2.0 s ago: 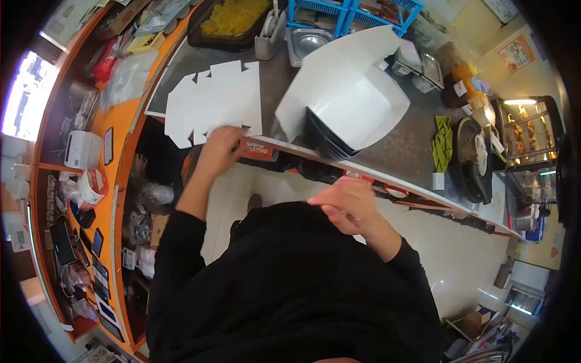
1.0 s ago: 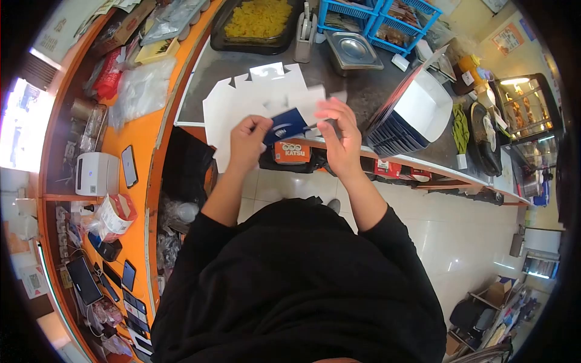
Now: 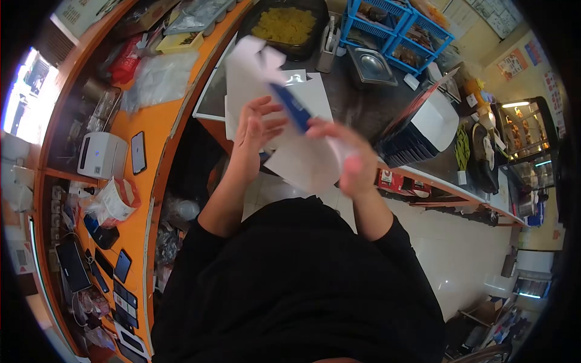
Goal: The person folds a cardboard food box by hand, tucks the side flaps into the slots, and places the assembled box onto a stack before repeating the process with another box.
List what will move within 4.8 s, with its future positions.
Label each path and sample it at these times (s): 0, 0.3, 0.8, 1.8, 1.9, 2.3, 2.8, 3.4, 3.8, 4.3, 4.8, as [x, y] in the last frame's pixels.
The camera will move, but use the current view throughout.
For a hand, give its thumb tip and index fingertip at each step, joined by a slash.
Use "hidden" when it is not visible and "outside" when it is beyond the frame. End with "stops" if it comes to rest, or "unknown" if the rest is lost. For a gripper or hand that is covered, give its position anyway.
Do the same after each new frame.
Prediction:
blue, orange and white cardboard food box: [289, 123] [278, 119] [256, 107] [274, 123] [278, 118] [296, 170] [313, 179] [434, 138] [476, 121] [499, 107] [441, 101]
left hand: [249, 113]/[270, 100] [274, 123]/[289, 117] [300, 144]/[313, 138] [301, 157]/[295, 150] [311, 167]/[308, 160] [235, 131]/[231, 125] [279, 181]/[272, 173] [397, 195]/[351, 93] [458, 173]/[459, 114] [430, 159]/[433, 142] [433, 157]/[433, 151]
right hand: [353, 163]/[319, 125] [321, 186]/[304, 148] [306, 156]/[308, 121] [320, 144]/[344, 115] [309, 147]/[322, 124] [341, 180]/[343, 138] [352, 179]/[352, 159] [454, 192]/[468, 127] [477, 187]/[496, 139] [500, 122]/[492, 117] [432, 136]/[432, 130]

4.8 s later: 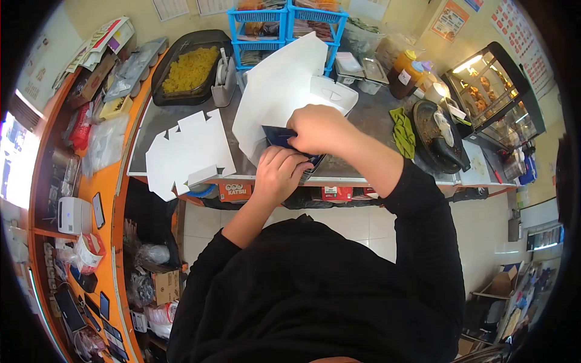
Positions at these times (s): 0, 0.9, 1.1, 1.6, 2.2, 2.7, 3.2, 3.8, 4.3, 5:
blue, orange and white cardboard food box: [295, 98] [295, 116] stops
blue, orange and white cardboard food box: [191, 152] [191, 152] [185, 150] [173, 158] [113, 219] [137, 206] [87, 203] [83, 199] [125, 192] [115, 223]
left hand: [308, 166]/[302, 160] [217, 178]/[210, 164] [200, 181]/[199, 171] [175, 149]/[179, 150] [157, 208]/[165, 208] [145, 228]/[155, 222] [143, 205]/[153, 200] [149, 203]/[156, 199] [169, 231]/[177, 224] [168, 244]/[174, 238]
right hand: [295, 143]/[300, 135] [282, 218]/[276, 212] [265, 222]/[262, 220] [214, 213]/[216, 198] [153, 211]/[152, 209] [176, 158]/[178, 138] [139, 230]/[138, 203] [152, 225]/[145, 208] [187, 205]/[201, 185] [175, 227]/[170, 227]

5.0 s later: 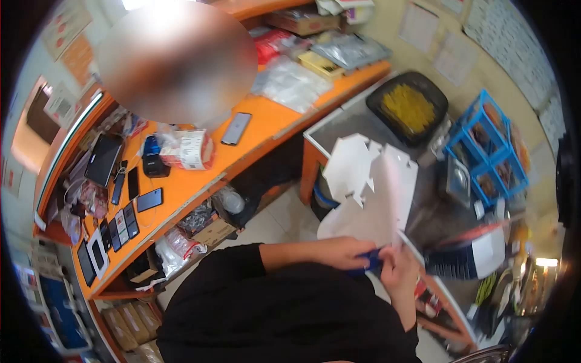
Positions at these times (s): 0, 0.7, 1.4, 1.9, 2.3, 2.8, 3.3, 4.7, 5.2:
blue, orange and white cardboard food box: [372, 218] [383, 223] [416, 292] [464, 306] [459, 316] [459, 323] [463, 313] [530, 264] [504, 238]
left hand: [368, 263]/[371, 259] [384, 272]/[388, 259] [390, 272]/[378, 273] [435, 297]/[430, 289] [438, 300]/[437, 296] [437, 312]/[436, 307] [443, 304]/[445, 289] [484, 287]/[508, 262] [471, 275]/[473, 268]
right hand: [386, 254]/[388, 253] [387, 255]/[407, 238] [427, 304]/[440, 283] [470, 320]/[472, 301] [460, 327]/[475, 309] [462, 326]/[475, 311] [473, 317]/[477, 304] [521, 280]/[522, 271] [489, 257]/[489, 249]

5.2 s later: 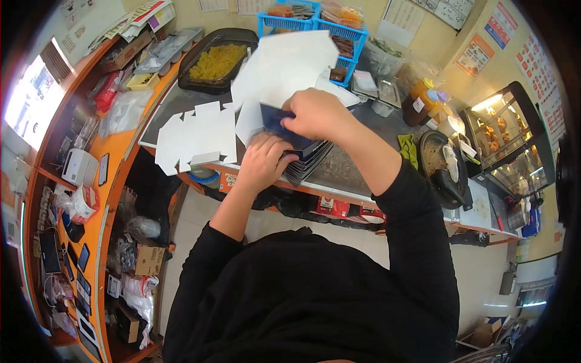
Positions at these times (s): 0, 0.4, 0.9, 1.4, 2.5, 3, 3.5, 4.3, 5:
blue, orange and white cardboard food box: [290, 91] [296, 96] [297, 96] [292, 109] stops
blue, orange and white cardboard food box: [196, 136] [196, 136] [196, 136] [196, 136] [190, 134] [161, 140] [178, 140] [145, 119] [178, 144]
left hand: [295, 157]/[288, 149] [300, 159]/[297, 152] [295, 161]/[301, 154] [262, 167]/[258, 161] [187, 125]/[192, 129] [169, 143]/[173, 146] [159, 150]/[163, 150] [163, 130]/[171, 133] [176, 166]/[182, 166]
right hand: [288, 123]/[290, 115] [281, 133]/[293, 135] [281, 127]/[294, 139] [257, 136]/[256, 119] [198, 152]/[199, 143] [173, 140]/[174, 136] [211, 101]/[219, 91] [162, 141]/[165, 123] [189, 153]/[190, 148]

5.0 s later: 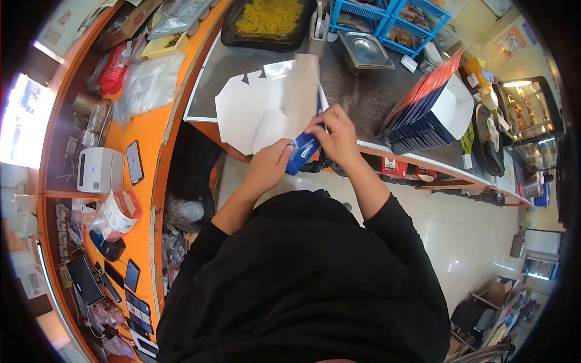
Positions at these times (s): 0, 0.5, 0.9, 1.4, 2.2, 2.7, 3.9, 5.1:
blue, orange and white cardboard food box: [289, 118] [290, 105] [307, 155] [319, 170] [515, 163] [528, 146] [471, 92] [460, 100]
blue, orange and white cardboard food box: [243, 104] [243, 104] [243, 104] [243, 104] [243, 104] [243, 104] [243, 104] [291, 96]
left hand: [291, 147]/[292, 146] [318, 151]/[319, 144] [251, 130]/[247, 123] [276, 167]/[274, 162] [410, 225]/[394, 88] [478, 178]/[492, 142] [445, 142]/[446, 138] [299, 134]/[301, 125]
right hand: [311, 129]/[313, 124] [314, 131]/[329, 115] [346, 176]/[353, 128] [350, 176]/[351, 147] [501, 226]/[486, 142] [492, 190]/[512, 146] [453, 121]/[450, 118] [404, 193]/[401, 189]

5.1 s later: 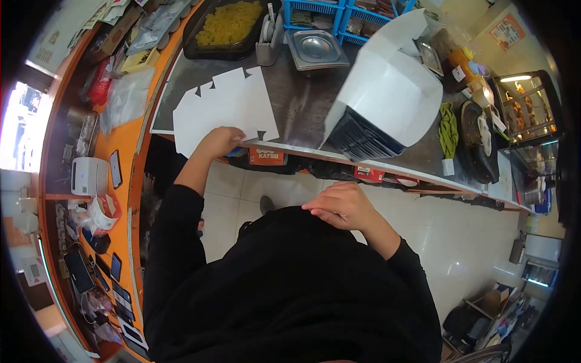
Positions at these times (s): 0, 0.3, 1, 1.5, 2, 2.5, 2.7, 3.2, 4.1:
blue, orange and white cardboard food box: [224, 109] [222, 116] [178, 137] [196, 145] [147, 136] [145, 121] [180, 113] [186, 140] [185, 145]
left hand: [238, 144]/[241, 135] [233, 125]/[232, 124] [204, 141]/[209, 143] [188, 173]/[191, 163] [175, 128]/[187, 120] [193, 143]/[204, 138] [191, 148]/[201, 144] [210, 161]/[218, 160] [210, 168]/[215, 164]
right hand: [312, 213]/[309, 208] [272, 203]/[269, 199] [205, 145]/[208, 141] [284, 87]/[279, 65] [180, 186]/[175, 151] [195, 152]/[200, 121] [230, 127]/[241, 102] [218, 144]/[217, 141] [224, 146]/[225, 144]

